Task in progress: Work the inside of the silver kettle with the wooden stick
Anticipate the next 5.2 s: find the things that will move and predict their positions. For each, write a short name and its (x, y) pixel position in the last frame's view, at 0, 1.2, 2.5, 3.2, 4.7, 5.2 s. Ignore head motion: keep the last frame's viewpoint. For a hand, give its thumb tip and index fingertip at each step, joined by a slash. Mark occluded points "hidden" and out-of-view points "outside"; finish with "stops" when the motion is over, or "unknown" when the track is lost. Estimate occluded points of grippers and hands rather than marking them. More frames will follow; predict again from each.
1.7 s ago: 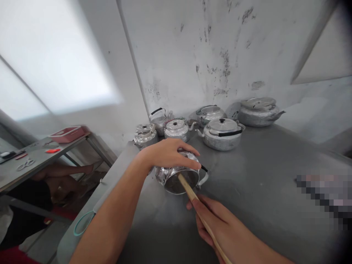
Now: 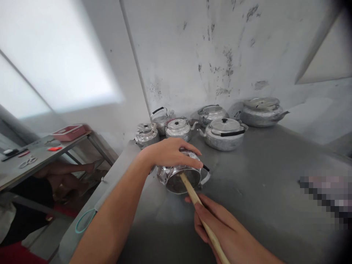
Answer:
wooden stick: (203, 216) (201, 217) (199, 217) (193, 215) (195, 220) (195, 218)
left hand: (205, 165)/(202, 157) (204, 165)/(202, 158) (199, 169)/(202, 159) (188, 179)/(201, 163) (196, 172)/(202, 163) (197, 172)/(202, 163)
right hand: (194, 203)/(188, 215) (192, 202)/(194, 225) (189, 205)/(192, 224) (182, 222)/(178, 215) (186, 203)/(180, 220) (184, 203)/(181, 222)

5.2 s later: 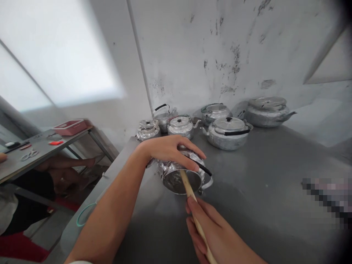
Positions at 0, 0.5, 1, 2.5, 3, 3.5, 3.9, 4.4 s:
left hand: (201, 170)/(206, 161) (202, 169)/(206, 160) (202, 167)/(206, 160) (203, 178)/(209, 166) (207, 176)/(211, 166) (206, 173)/(209, 164) stops
right hand: (186, 200)/(183, 219) (187, 202)/(183, 222) (185, 204)/(181, 224) (183, 211)/(177, 218) (193, 212)/(183, 186) (191, 205)/(185, 186) (193, 203)/(188, 185) (190, 203)/(186, 190)

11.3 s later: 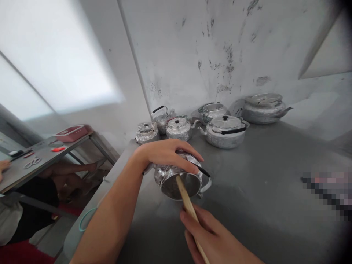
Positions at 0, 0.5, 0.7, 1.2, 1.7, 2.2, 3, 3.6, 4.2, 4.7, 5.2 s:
open silver kettle with black handle: (178, 177) (178, 177) (178, 177) (178, 177) (178, 176) (178, 176) (178, 177) (179, 169) (171, 157) (169, 161) (173, 171)
wooden stick: (193, 216) (193, 216) (194, 216) (194, 219) (192, 218) (191, 218) (192, 218) (196, 210) (215, 180) (217, 182) (215, 185)
left hand: (199, 172)/(205, 164) (199, 171)/(204, 164) (199, 171)/(204, 164) (199, 172)/(205, 164) (199, 171)/(204, 164) (199, 172)/(204, 165) (198, 170)/(204, 165) (197, 158)/(198, 152) (182, 148)/(177, 138) (185, 150)/(184, 144) (194, 153)/(186, 153)
right hand: (179, 209)/(182, 231) (178, 210)/(182, 231) (182, 209)/(181, 229) (178, 209)/(180, 230) (180, 211)/(182, 235) (176, 213)/(179, 232) (181, 212)/(181, 233) (187, 202)/(187, 222) (215, 183)/(215, 184) (216, 184)/(211, 182) (222, 190)/(209, 182)

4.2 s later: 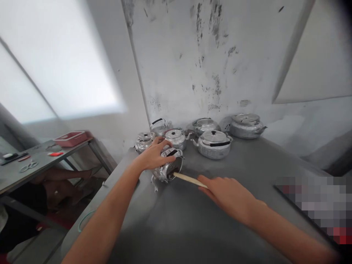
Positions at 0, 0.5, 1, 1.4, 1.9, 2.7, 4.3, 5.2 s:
open silver kettle with black handle: (167, 164) (164, 168) (167, 176) (166, 176) (166, 175) (165, 173) (162, 178) (161, 179)
wooden stick: (202, 185) (204, 187) (202, 190) (199, 191) (197, 190) (195, 188) (200, 192) (201, 193)
left hand: (176, 156)/(172, 148) (178, 158)/(178, 153) (186, 162)/(179, 161) (186, 158)/(180, 163) (186, 157)/(179, 163) (184, 155)/(179, 160) (183, 160)/(176, 163) (181, 160)/(177, 165)
right hand: (202, 187)/(202, 189) (203, 188)/(199, 187) (208, 194)/(198, 187) (205, 196)/(190, 185) (208, 200)/(188, 182) (206, 195)/(189, 181) (207, 197)/(209, 197) (209, 198)/(209, 198)

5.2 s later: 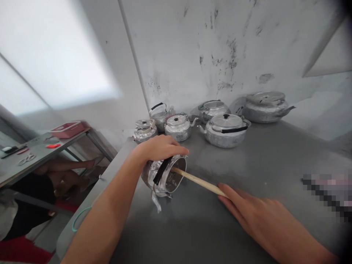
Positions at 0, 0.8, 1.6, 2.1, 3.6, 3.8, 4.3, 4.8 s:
wooden stick: (212, 188) (211, 189) (214, 187) (212, 188) (208, 193) stops
left hand: (188, 151)/(182, 157) (187, 150)/(182, 156) (187, 147)/(184, 153) (188, 147)/(182, 153) (185, 144)/(178, 154) (177, 147)/(181, 154) (171, 148)/(178, 154) (168, 148)/(178, 154)
right hand: (224, 197)/(221, 194) (223, 200)/(222, 199) (220, 195)/(223, 199) (218, 196)/(222, 200) (225, 208)/(219, 195) (225, 207)/(218, 193) (227, 210)/(218, 194) (229, 209)/(215, 194)

